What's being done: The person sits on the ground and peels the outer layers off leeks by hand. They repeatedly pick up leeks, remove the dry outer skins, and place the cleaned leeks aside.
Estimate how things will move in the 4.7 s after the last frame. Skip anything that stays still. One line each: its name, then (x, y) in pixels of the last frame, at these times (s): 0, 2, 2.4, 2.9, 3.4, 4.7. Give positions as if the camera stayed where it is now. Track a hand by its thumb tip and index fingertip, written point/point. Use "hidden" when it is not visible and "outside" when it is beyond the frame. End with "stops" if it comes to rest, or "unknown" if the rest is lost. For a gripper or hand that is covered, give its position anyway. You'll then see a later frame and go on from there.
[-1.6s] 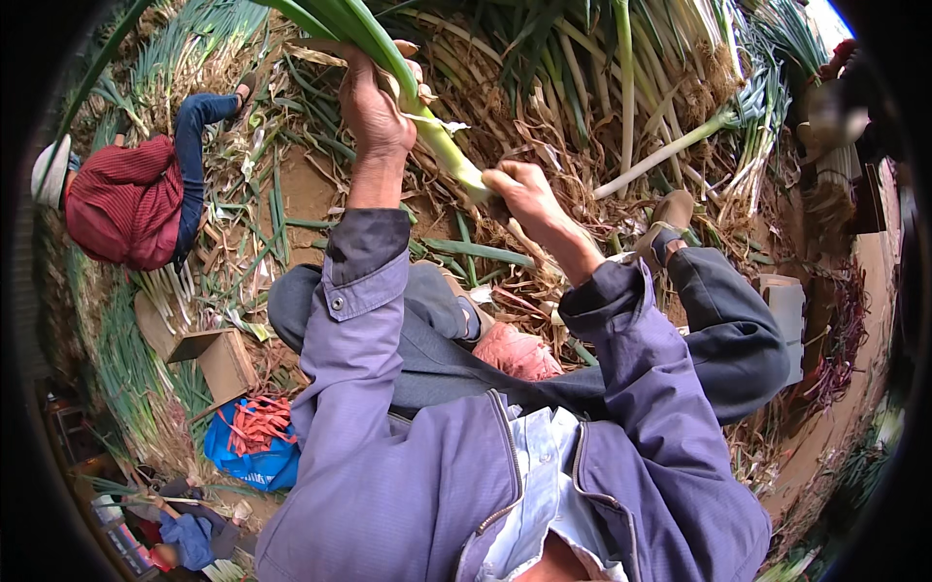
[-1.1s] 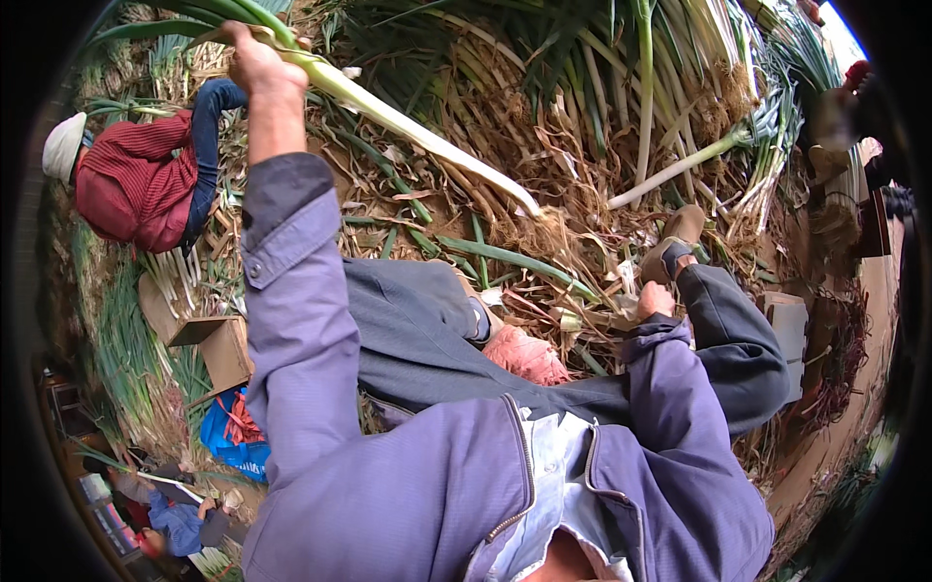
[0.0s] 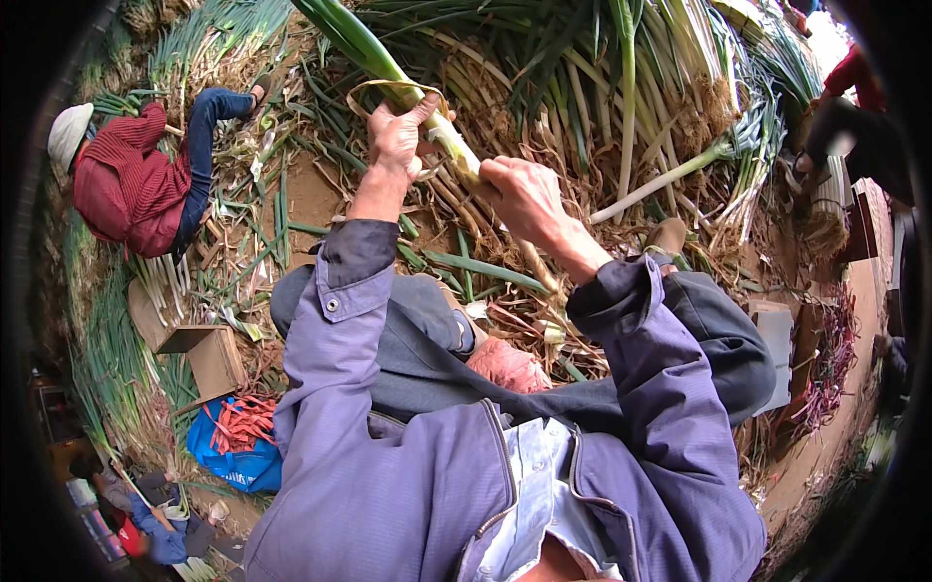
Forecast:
leek with slightly curved white stalk: (441, 131) (628, 12) stops
long thick straight leek: hidden hidden hidden (450, 190) (475, 182) (479, 145)
left hand: (434, 92)/(428, 92) (496, 278)/(490, 281) (461, 227)/(461, 230) (422, 145)/(441, 149) (442, 154)/(463, 154) (439, 89)/(444, 82)
right hand: (474, 191)/(487, 186) (560, 122)/(562, 124) (492, 223)/(504, 203) (517, 314)/(516, 304) (507, 214)/(514, 217) (515, 158)/(504, 154)

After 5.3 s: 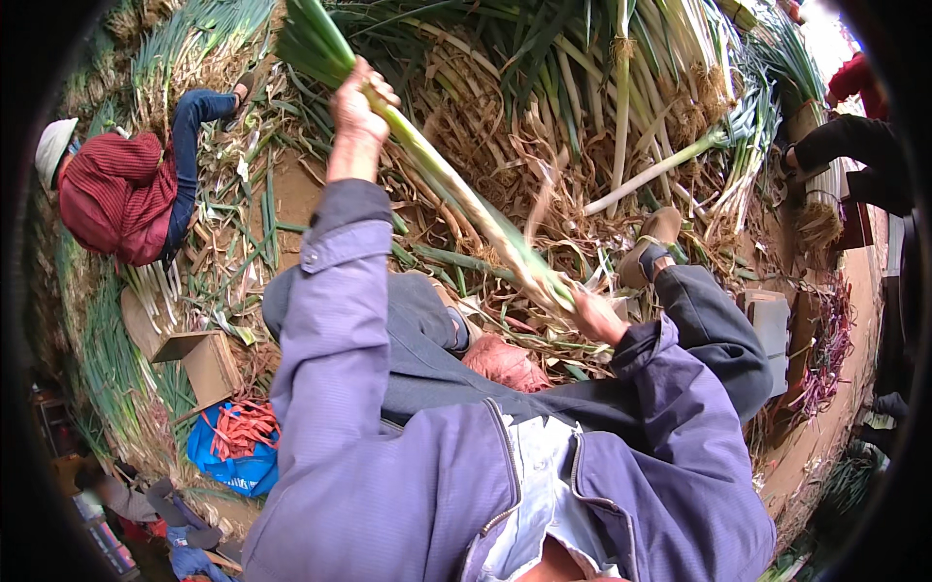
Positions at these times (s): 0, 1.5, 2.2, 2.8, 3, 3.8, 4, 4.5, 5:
long thick straight leek: (417, 147) (399, 126) (385, 128) (426, 113) (436, 141) (448, 172) (452, 174) (440, 181) (451, 182)
left hand: (357, 56)/(365, 73) (333, 41)/(344, 46) (292, 37)/(305, 40) (406, 47)/(403, 50) (427, 78)/(445, 96) (420, 97)/(430, 113) (429, 98)/(434, 116) (411, 94)/(414, 114) (405, 90)/(416, 105)
right hand: (563, 308)/(564, 295) (480, 236)/(484, 239) (546, 273)/(547, 251) (457, 194)/(481, 186) (458, 208)/(468, 217) (495, 216)/(495, 233) (495, 217)/(511, 227) (571, 265)/(585, 257) (509, 251)/(521, 259)

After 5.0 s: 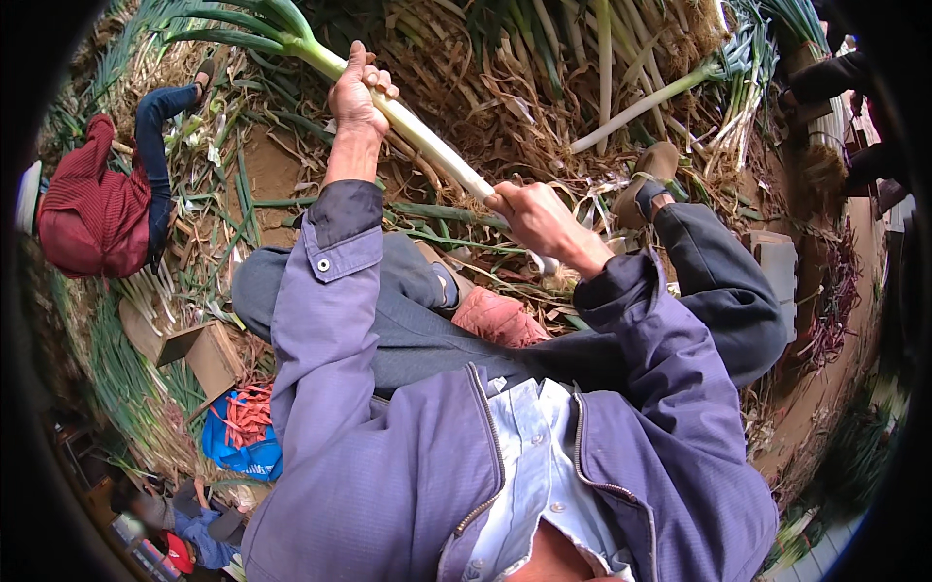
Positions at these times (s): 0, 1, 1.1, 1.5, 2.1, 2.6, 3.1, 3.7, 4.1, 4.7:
long thick straight leek: (415, 131) (412, 140) (411, 142) (416, 152) (417, 134) outside hidden hidden hidden hidden
leek with long green leaves: hidden hidden hidden hidden hidden (374, 99) (413, 114) (476, 131) (470, 102) (486, 190)
left hand: (353, 42)/(369, 56) (331, 58)/(345, 72) (331, 64)/(345, 77) (331, 71)/(347, 83) (360, 67)/(363, 85) (534, 107)/(518, 88) (472, 163)/(465, 157) (462, 115)/(472, 115) (495, 111)/(490, 112) (494, 167)/(446, 163)
right hand: (488, 199)/(503, 206) (564, 164)/(548, 178) (566, 166)/(550, 180) (577, 165)/(560, 182) (540, 226)/(554, 189) outside (476, 127)/(490, 128) (529, 192)/(549, 187) (513, 144)/(509, 130) (532, 192)/(546, 193)

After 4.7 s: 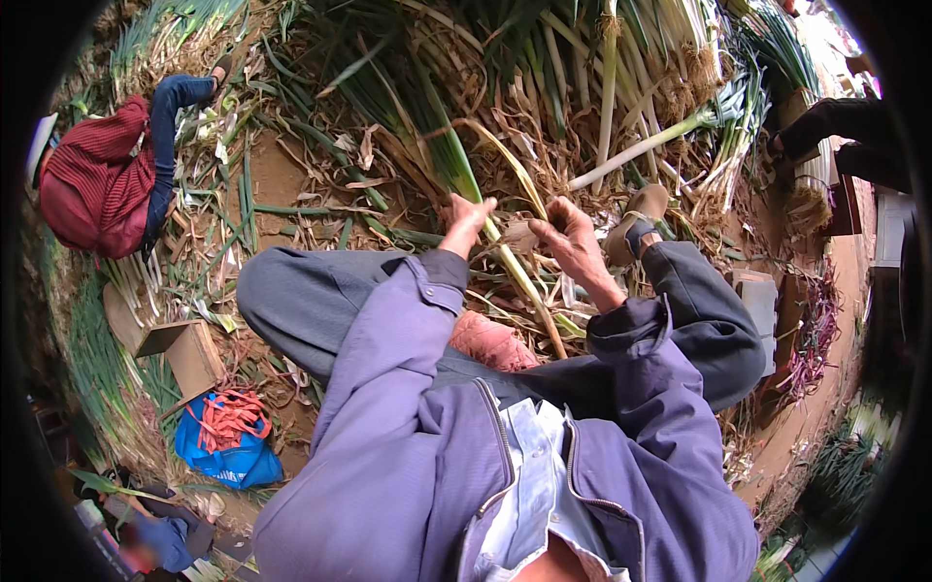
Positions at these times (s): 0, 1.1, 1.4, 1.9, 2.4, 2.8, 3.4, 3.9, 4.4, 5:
leek with long green leaves: (484, 221) (485, 148) (423, 126) (450, 85) (450, 98) (451, 113) (429, 115) (429, 91) (462, 118) (392, 101)
left hand: (492, 199)/(446, 193) (477, 116)/(478, 103) (366, 21)/(384, 18) (412, 50)/(424, 8) (430, 61)/(442, 45) (416, 65)/(447, 36) (381, 40)/(379, 36) (371, 32)/(374, 30) (433, 59)/(431, 48) (306, 16)/(322, 15)
right hand: (532, 223)/(544, 226) (504, 165)/(513, 166) (550, 308)/(555, 305) (464, 151)/(483, 135) (479, 147)/(494, 119) (481, 179)/(495, 150) (475, 272)/(482, 259) (487, 166)/(505, 132) (456, 82)/(463, 82) (554, 236)/(564, 216)

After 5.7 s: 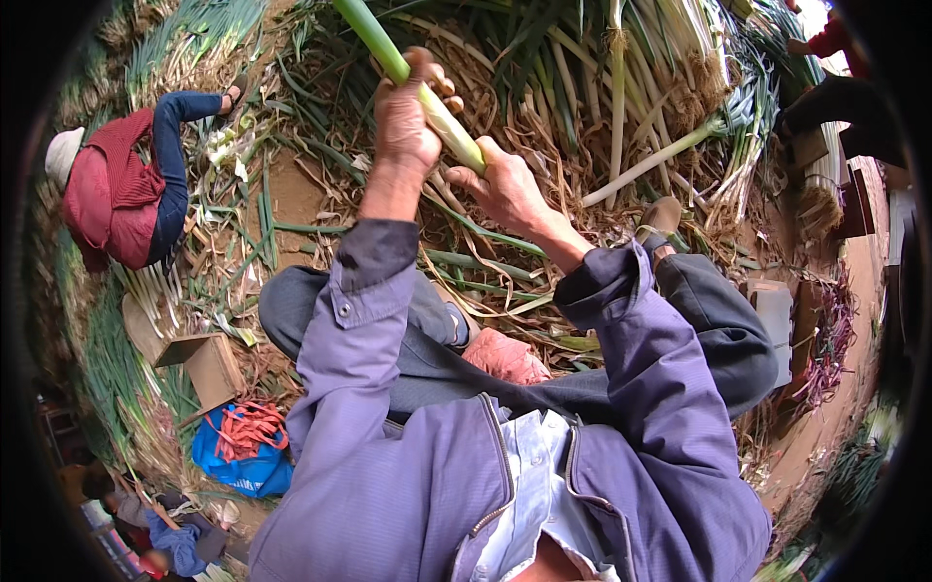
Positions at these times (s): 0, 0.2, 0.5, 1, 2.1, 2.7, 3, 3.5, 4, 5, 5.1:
leek with long green leaves: (444, 124) (448, 141) (449, 145) (378, 106) (371, 125) (410, 140) (416, 141) (442, 141) (436, 155) (421, 159) (425, 155)
left hand: (413, 46)/(431, 56) (408, 67)/(445, 72) (375, 57)/(449, 59) (248, 5)/(305, 1) (195, 71)/(262, 32) (349, 62)/(360, 76) (370, 60)/(380, 75) (403, 57)/(429, 64) (388, 77)/(404, 86) (363, 78)/(374, 78) (370, 73)/(383, 78)
right hand: (447, 171)/(480, 165) (460, 173)/(472, 171) (487, 190)/(489, 177) (595, 323)/(600, 324) (513, 208)/(518, 198) (578, 222)/(584, 233) (539, 250)/(556, 215) (460, 221)/(478, 220) (488, 204)/(479, 234) (564, 254)/(573, 253) (575, 257)/(586, 242)

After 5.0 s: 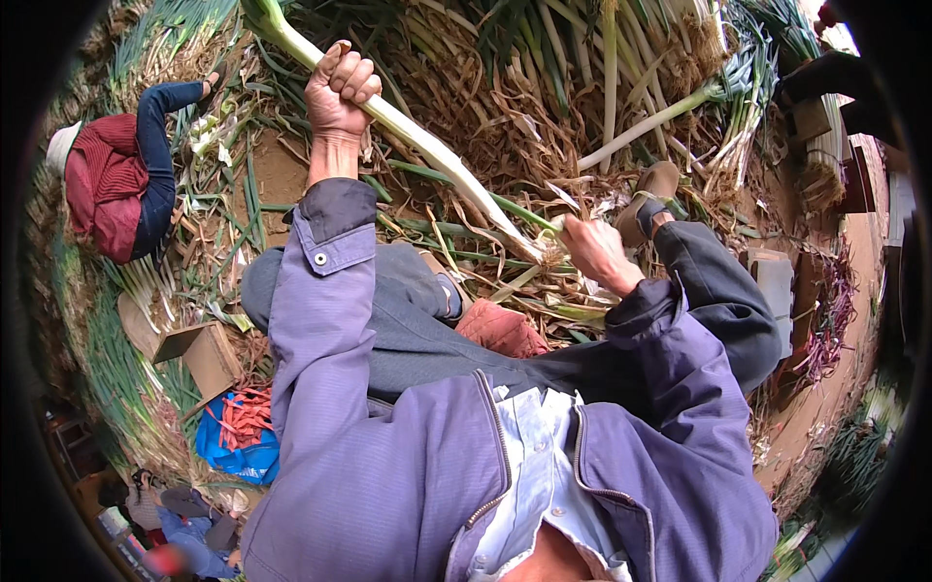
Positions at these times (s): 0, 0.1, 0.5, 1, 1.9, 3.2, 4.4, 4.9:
leek with long green leaves: (400, 125) (404, 121) (430, 109) (428, 107) (419, 87) (460, 103) (453, 92) (451, 91)
left hand: (334, 46)/(346, 46) (343, 41)/(356, 45) (354, 41)/(390, 43) (363, 43)/(400, 44) (402, 51)/(403, 51) (432, 68)/(439, 45) (446, 54)/(413, 53) (449, 56)/(413, 55)
right hand: (558, 219)/(568, 218) (570, 222)/(581, 206) (487, 174)/(498, 156) (488, 173)/(498, 159) (497, 136)/(501, 130) (538, 190)/(549, 187) (551, 180)/(553, 170) (533, 180)/(546, 177)

